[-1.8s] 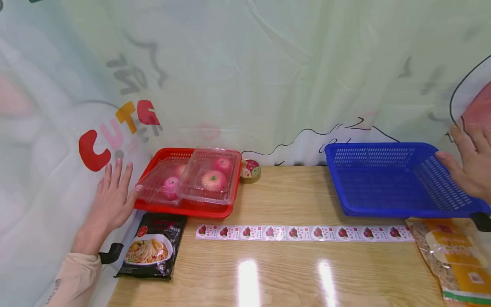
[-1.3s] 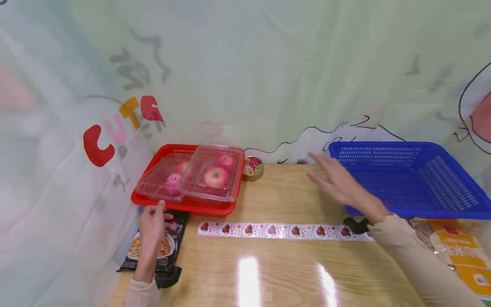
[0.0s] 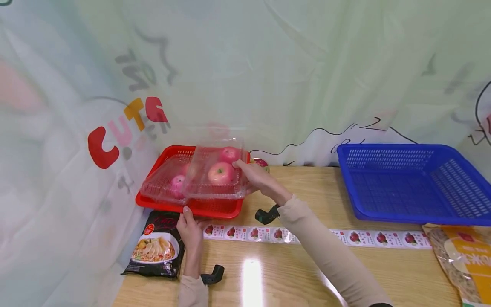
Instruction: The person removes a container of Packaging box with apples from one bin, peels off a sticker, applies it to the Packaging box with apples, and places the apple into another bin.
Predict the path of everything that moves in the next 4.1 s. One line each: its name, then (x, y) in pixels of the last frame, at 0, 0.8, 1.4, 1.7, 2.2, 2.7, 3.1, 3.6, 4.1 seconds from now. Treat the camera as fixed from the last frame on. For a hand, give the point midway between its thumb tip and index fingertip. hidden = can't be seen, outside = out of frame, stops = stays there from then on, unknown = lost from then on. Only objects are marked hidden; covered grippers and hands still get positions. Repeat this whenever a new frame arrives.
clear plastic box with two apples: (216, 169) (260, 170) (297, 181) (301, 182) (303, 189) (304, 189) (300, 190) (300, 189) (295, 191)
right hand: (246, 169) (293, 176) (314, 196) (316, 200) (313, 201) (311, 200) (309, 205) (307, 204) (306, 213)

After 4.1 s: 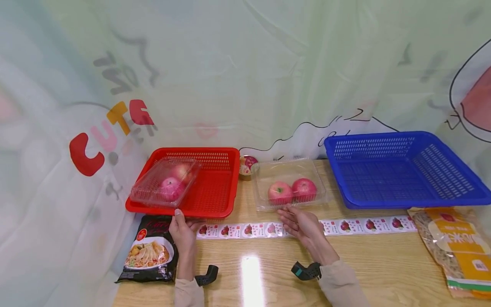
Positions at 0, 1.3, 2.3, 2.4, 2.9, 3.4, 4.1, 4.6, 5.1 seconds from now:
fruit sticker: (206, 231) (206, 231) (216, 226) (217, 226) (214, 227) (208, 225) (209, 225) (211, 230) (207, 230)
long strip of stickers: (325, 228) (309, 228) (309, 229) (309, 229) (310, 230) (310, 230) (304, 230) stops
left hand: (195, 209) (201, 228) (220, 227) (221, 226) (224, 228) (214, 225) (214, 229) (214, 231) (217, 231)
right hand: (297, 206) (278, 226) (281, 228) (281, 228) (281, 229) (282, 230) (260, 230) (221, 234) (220, 234)

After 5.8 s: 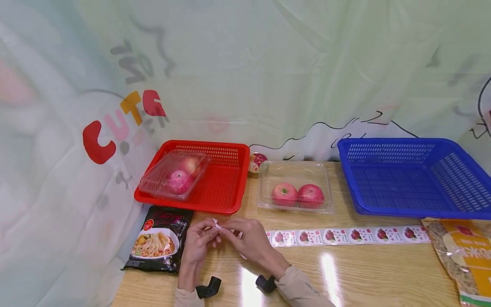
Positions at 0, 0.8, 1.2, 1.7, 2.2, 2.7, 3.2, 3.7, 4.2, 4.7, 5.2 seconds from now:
fruit sticker: (216, 224) (219, 227) (227, 225) (240, 218) (245, 217) (240, 222) (244, 223) (261, 214) (269, 210) (286, 193) (297, 176)
left hand: (230, 228) (230, 229) (228, 232) (226, 234) (216, 223) (250, 222) (253, 222) (261, 218) (269, 212) (286, 194) (297, 177)
right hand: (230, 229) (234, 228) (242, 222) (254, 214) (259, 213) (257, 223) (258, 227) (285, 209) (292, 211) (309, 193) (320, 179)

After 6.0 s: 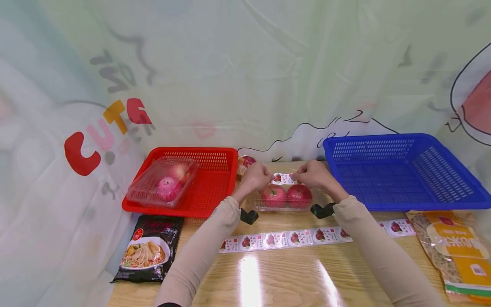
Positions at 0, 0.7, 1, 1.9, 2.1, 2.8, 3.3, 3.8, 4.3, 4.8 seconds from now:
left hand: (283, 181) (282, 183) (282, 183) (282, 179) (285, 193) (295, 207) (296, 202) (291, 202) (295, 200) (296, 200)
right hand: (305, 179) (305, 181) (306, 179) (359, 160) (445, 164) (484, 209) (469, 204) stops

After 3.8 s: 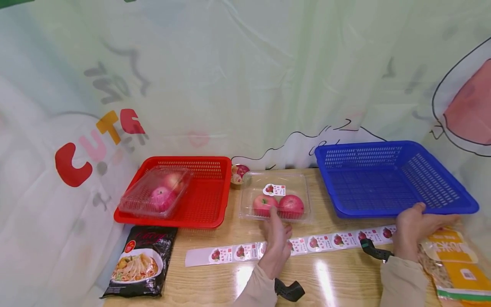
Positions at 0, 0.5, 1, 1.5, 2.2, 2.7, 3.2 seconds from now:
clear plastic box with two apples: (276, 196) (279, 196) (280, 197) (284, 197) (289, 193) (319, 177) (358, 163)
fruit sticker: (274, 190) (277, 190) (281, 190) (284, 189) (286, 183) (308, 163) (352, 149)
left hand: (284, 209) (289, 208) (289, 208) (286, 203) (283, 203) (301, 183) (344, 164)

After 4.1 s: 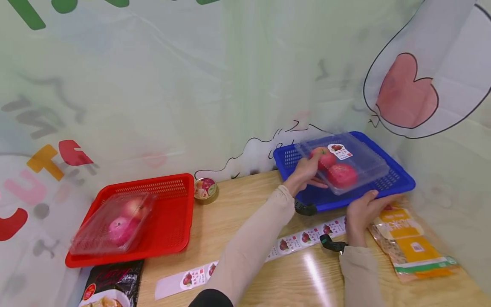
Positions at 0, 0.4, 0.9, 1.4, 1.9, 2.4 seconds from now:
clear plastic box with two apples: (343, 162) (353, 168) stops
fruit sticker: (340, 151) (349, 159) (356, 160) stops
left hand: (332, 158) (339, 165) (347, 166) (345, 168) (343, 167) (335, 163)

